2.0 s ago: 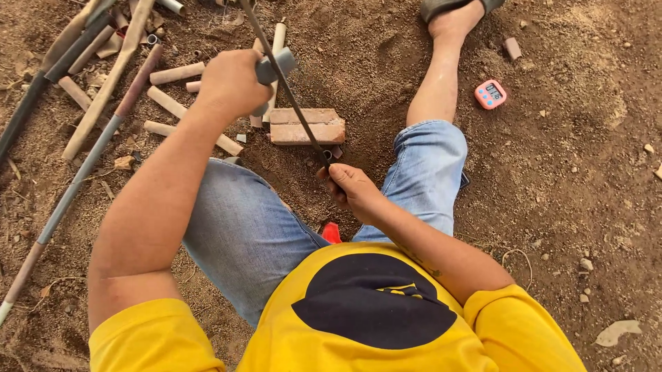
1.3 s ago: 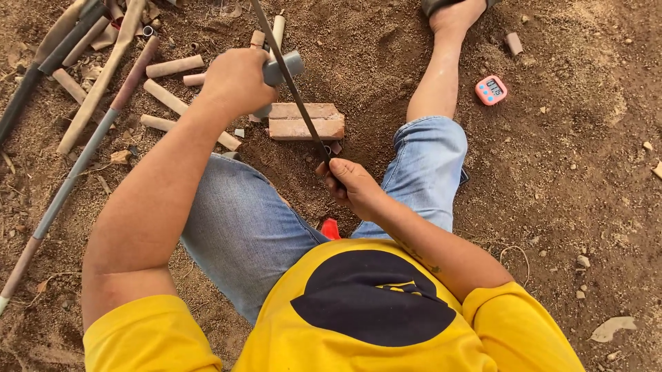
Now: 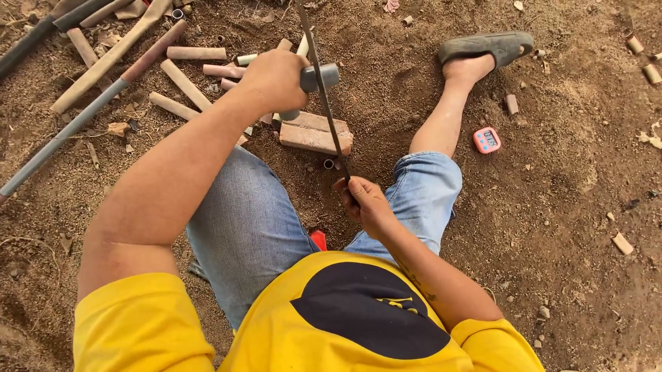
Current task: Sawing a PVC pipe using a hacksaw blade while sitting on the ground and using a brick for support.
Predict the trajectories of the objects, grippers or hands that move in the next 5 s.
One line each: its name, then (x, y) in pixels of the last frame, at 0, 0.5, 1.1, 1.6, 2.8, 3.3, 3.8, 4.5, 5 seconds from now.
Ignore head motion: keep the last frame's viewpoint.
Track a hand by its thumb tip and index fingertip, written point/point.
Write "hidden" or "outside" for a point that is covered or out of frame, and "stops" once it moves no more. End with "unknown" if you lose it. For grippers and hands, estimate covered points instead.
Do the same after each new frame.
hacksaw blade: (324, 95) (331, 93) (322, 75) (322, 81) (316, 100) (281, 130) (284, 108) (317, 90) (310, 88)
grey PVC pipe with elbow: (308, 80) (314, 85) (305, 62) (306, 67) (299, 88) (274, 92) (250, 95) (300, 79) (292, 72)
left hand: (296, 98)/(304, 82) (298, 99)/(298, 91) (298, 83)/(294, 64) (296, 87)/(294, 69) (285, 102)/(287, 90) unknown
right hand: (351, 181)/(338, 187) (361, 171)/(340, 182) (353, 180)/(354, 140) (345, 185)/(349, 146) (333, 191)/(340, 151) (303, 188)/(300, 145) (314, 179)/(309, 140) (336, 181)/(342, 139) (329, 187)/(337, 145)

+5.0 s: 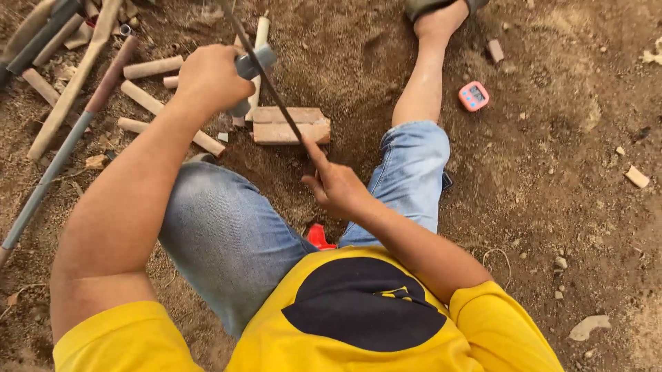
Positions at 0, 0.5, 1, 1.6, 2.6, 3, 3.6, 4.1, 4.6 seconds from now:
hacksaw blade: (267, 81) (278, 94) (281, 78) (276, 83) (282, 75) (282, 85) (282, 90) stops
grey PVC pipe with elbow: (247, 66) (261, 85) (273, 83) (257, 68) (273, 75) (270, 79) stops
left hand: (239, 89)/(240, 79) (252, 101)/(249, 89) (264, 100)/(261, 86) (249, 84)/(250, 73) (257, 92)/(260, 80) (260, 95)/(258, 80) stops
right hand: (311, 182)/(309, 136) (314, 187)/(315, 137) (316, 177)/(320, 124) (325, 183)/(318, 139) (327, 179)/(321, 131) (323, 184)/(320, 136) (314, 193)/(318, 140) stops

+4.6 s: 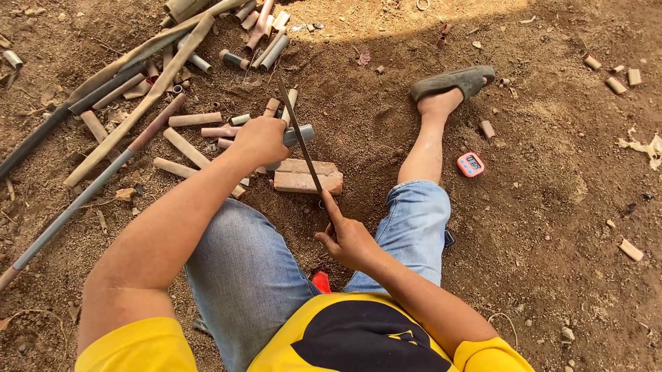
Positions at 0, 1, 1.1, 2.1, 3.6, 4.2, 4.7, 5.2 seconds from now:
right hand: (319, 235)/(327, 188) (323, 233)/(326, 188) (324, 233)/(326, 188) (328, 224)/(327, 182) stops

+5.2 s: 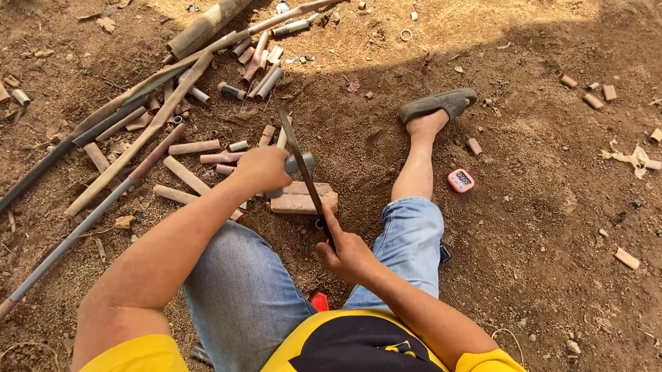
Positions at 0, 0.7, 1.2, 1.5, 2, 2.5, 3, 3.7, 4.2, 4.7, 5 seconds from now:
grey PVC pipe with elbow: (292, 165) (289, 160) (289, 162) (285, 154) (281, 150) (288, 162) (282, 152) (283, 159) (287, 165) (281, 155) (279, 153)
left hand: (285, 179)/(282, 169) (281, 171)/(277, 162) (283, 176)/(280, 166) (281, 171)/(277, 163) (280, 162)/(274, 158) (280, 173)/(277, 166) (278, 166)/(273, 159) (277, 174)/(272, 165) (280, 176)/(276, 166) (276, 168)/(269, 158) (275, 166)/(268, 157)

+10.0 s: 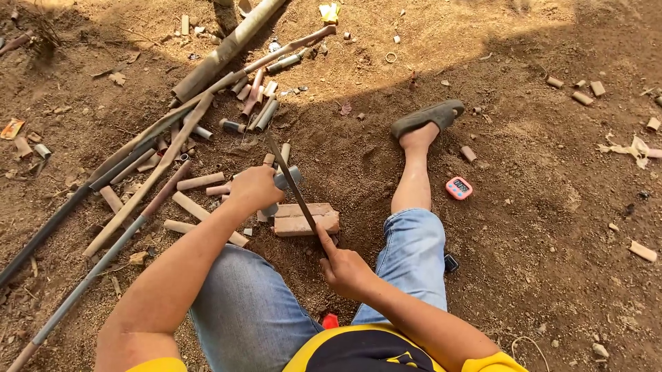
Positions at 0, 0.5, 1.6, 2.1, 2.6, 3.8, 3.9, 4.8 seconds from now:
grey PVC pipe with elbow: (280, 181) (289, 190) (279, 177) (286, 184) (284, 189) (279, 169) (277, 168) (279, 182)
left hand: (277, 195)/(271, 187) (283, 201)/(280, 193) (280, 191)/(267, 185) (282, 197)/(274, 189) (280, 203)/(272, 195) (273, 182)/(268, 176) (271, 181)/(266, 173) (273, 192)/(267, 178)
right hand: (327, 264)/(319, 223) (326, 260)/(320, 218) (327, 259)/(320, 219) (326, 257)/(320, 216) (327, 259)/(320, 220) (332, 258)/(324, 217) (332, 257)/(324, 216) (326, 250)/(318, 214)

